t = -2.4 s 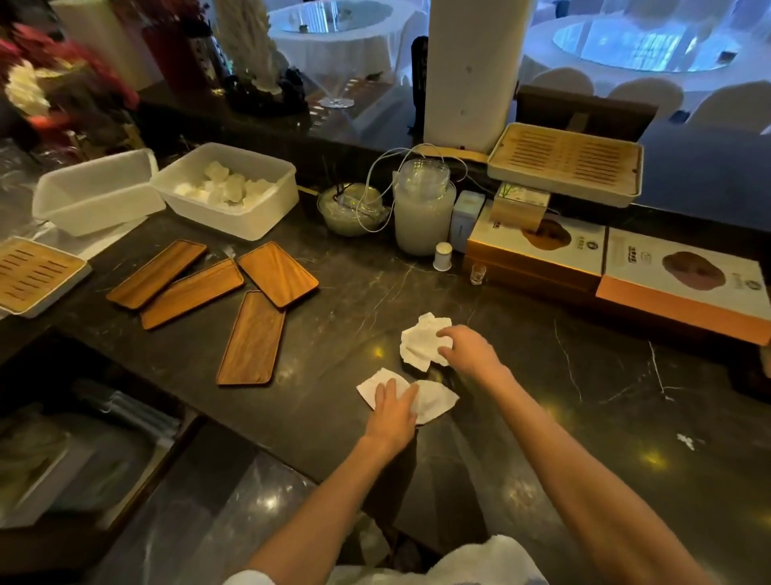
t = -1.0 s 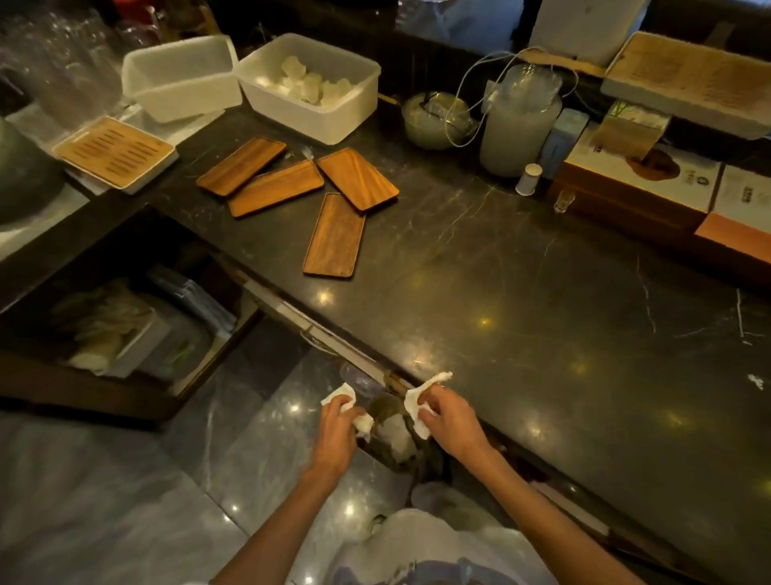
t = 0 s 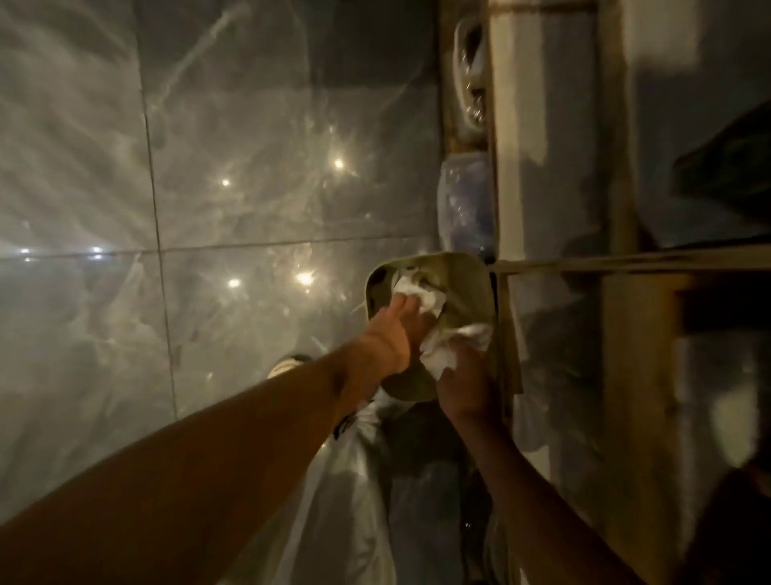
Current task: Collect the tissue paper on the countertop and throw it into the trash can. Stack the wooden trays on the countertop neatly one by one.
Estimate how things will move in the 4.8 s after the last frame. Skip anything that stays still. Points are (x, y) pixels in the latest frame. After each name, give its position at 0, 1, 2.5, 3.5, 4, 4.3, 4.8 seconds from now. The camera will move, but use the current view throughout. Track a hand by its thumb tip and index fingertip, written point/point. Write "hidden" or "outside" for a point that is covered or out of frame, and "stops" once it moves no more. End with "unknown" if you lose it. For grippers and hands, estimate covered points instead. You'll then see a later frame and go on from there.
white tissue paper: (418, 294) (413, 320) hidden hidden hidden hidden hidden
crumpled white tissue paper: (451, 346) (410, 360) hidden hidden hidden hidden hidden
left hand: (419, 349)/(431, 310) (357, 358)/(385, 307) unknown
right hand: (448, 365)/(453, 341) (410, 390)/(433, 347) unknown

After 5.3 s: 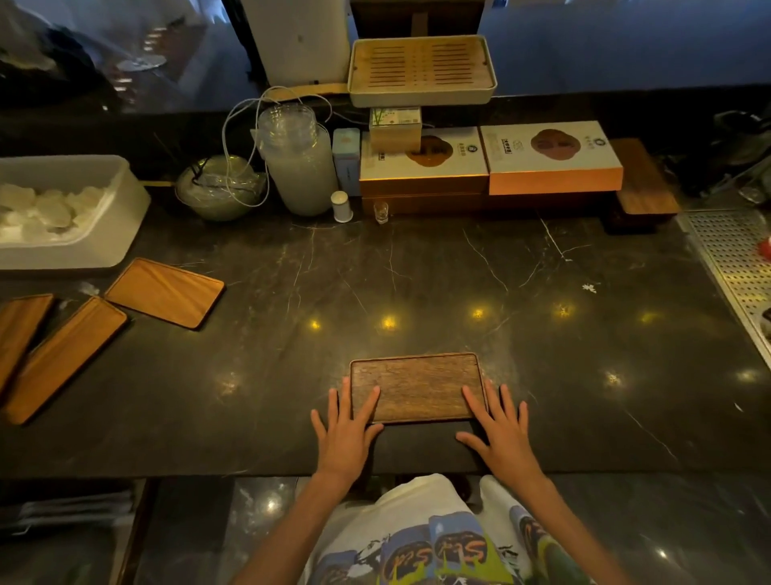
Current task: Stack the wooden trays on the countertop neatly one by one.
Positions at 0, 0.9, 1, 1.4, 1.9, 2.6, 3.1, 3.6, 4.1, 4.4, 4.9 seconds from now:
dark wooden tray: (418, 387) (413, 384) (397, 385) (397, 385) (397, 385) (397, 385) (397, 385) hidden hidden hidden hidden
wooden tray with diagonal grain: (165, 292) (165, 292) (165, 292) (165, 292) (165, 292) (235, 310) (389, 370) (416, 384) (416, 385) (415, 384) (409, 383)
left hand: (381, 425)/(373, 385) (376, 419)/(370, 379) (364, 411)/(353, 365) (201, 334)/(208, 331) (95, 276)/(105, 277) (170, 297)/(172, 293) (313, 365)/(316, 359) (348, 386)/(348, 380) (350, 382)/(350, 379) (351, 379)/(352, 375) (340, 379)/(339, 367)
right hand: (461, 432)/(471, 387) (462, 417)/(467, 383) (457, 402)/(468, 374) (295, 325)/(300, 326) (193, 307)/(219, 301) (275, 315)/(289, 312) (451, 368)/(455, 357) (480, 378)/(484, 367) (482, 377)/(483, 366) (479, 383)/(478, 373) (483, 377)/(491, 363)

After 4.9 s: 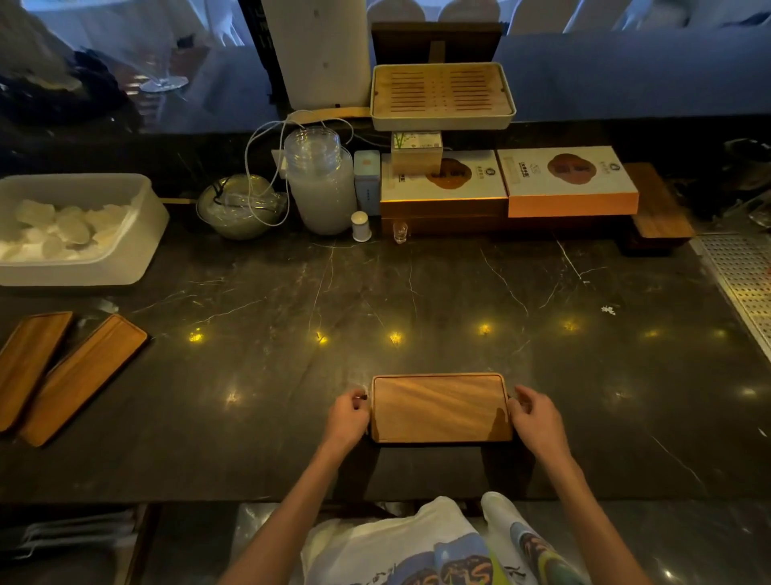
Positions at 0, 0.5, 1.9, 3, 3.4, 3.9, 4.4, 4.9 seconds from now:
light wooden tray: (83, 379) (83, 379) (323, 353) (439, 409) (440, 408) (439, 408) (439, 409) (447, 415)
left hand: (366, 401)/(364, 388) (177, 378)/(183, 378) (246, 382)/(242, 374) (382, 416)/(373, 404) (385, 400)/(380, 391) (385, 404)/(393, 390) (389, 404)/(392, 392) (230, 362)/(241, 371)
right hand: (510, 401)/(516, 386) (251, 355)/(261, 334) (384, 342)/(383, 335) (507, 418)/(502, 404) (505, 390)/(523, 374) (495, 400)/(499, 378) (495, 400)/(496, 379) (333, 314)/(338, 318)

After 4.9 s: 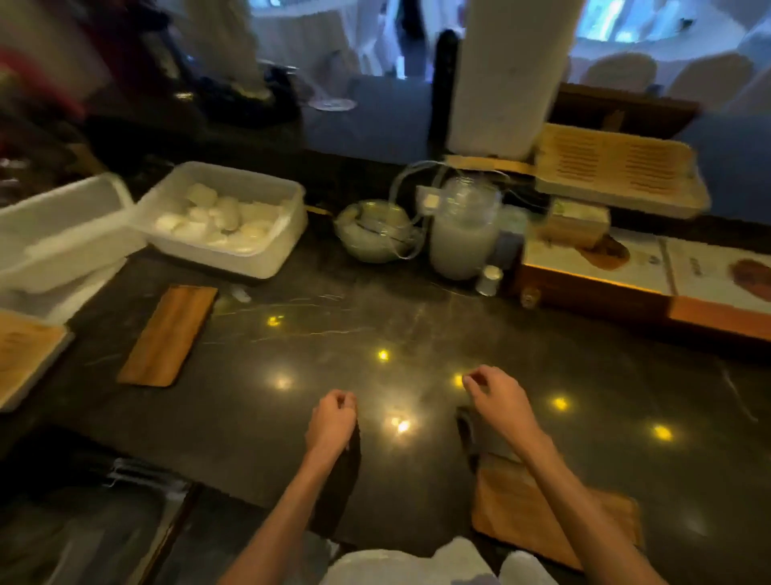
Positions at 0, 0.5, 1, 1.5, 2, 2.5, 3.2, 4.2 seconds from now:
striped brown wooden tray: (169, 334) (184, 340) (200, 349) (373, 394) (537, 504) (528, 502) (524, 497) (523, 505)
left hand: (350, 394)/(355, 405) (138, 376)/(130, 383) (139, 390)/(144, 387) (277, 398)/(281, 384) (465, 484)/(468, 473) (480, 496)/(488, 487) (501, 494)/(485, 476) (507, 503)/(523, 478)
right hand: (465, 379)/(465, 382) (220, 311)/(224, 312) (185, 307)/(192, 295) (409, 381)/(413, 375) (641, 546)/(647, 543) (641, 548)/(646, 543) (616, 532)/(630, 517) (547, 540)/(564, 501)

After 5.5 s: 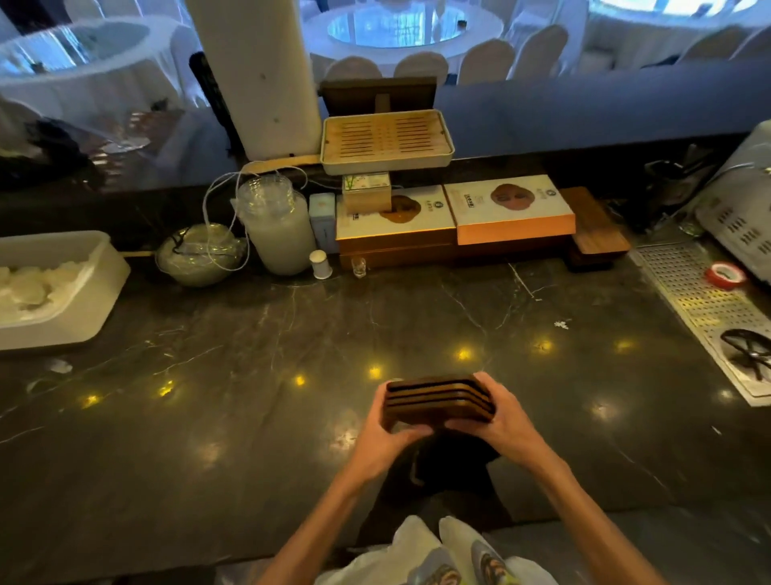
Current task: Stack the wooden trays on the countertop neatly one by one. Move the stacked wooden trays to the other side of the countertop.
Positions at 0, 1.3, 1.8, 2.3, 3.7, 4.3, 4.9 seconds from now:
striped brown wooden tray: (438, 410) (523, 449) outside outside (680, 255) (625, 238) (598, 220)
left hand: (431, 429)/(412, 385) (543, 468)/(486, 439) outside/(607, 560) outside/(750, 547) (709, 261)/(655, 270) (602, 248)/(607, 268) (589, 242)/(606, 235)
right hand: (446, 422)/(454, 389) (524, 411)/(518, 404) (671, 493)/(635, 477) outside (700, 251)/(683, 267) (645, 219)/(647, 221) (601, 186)/(587, 190)

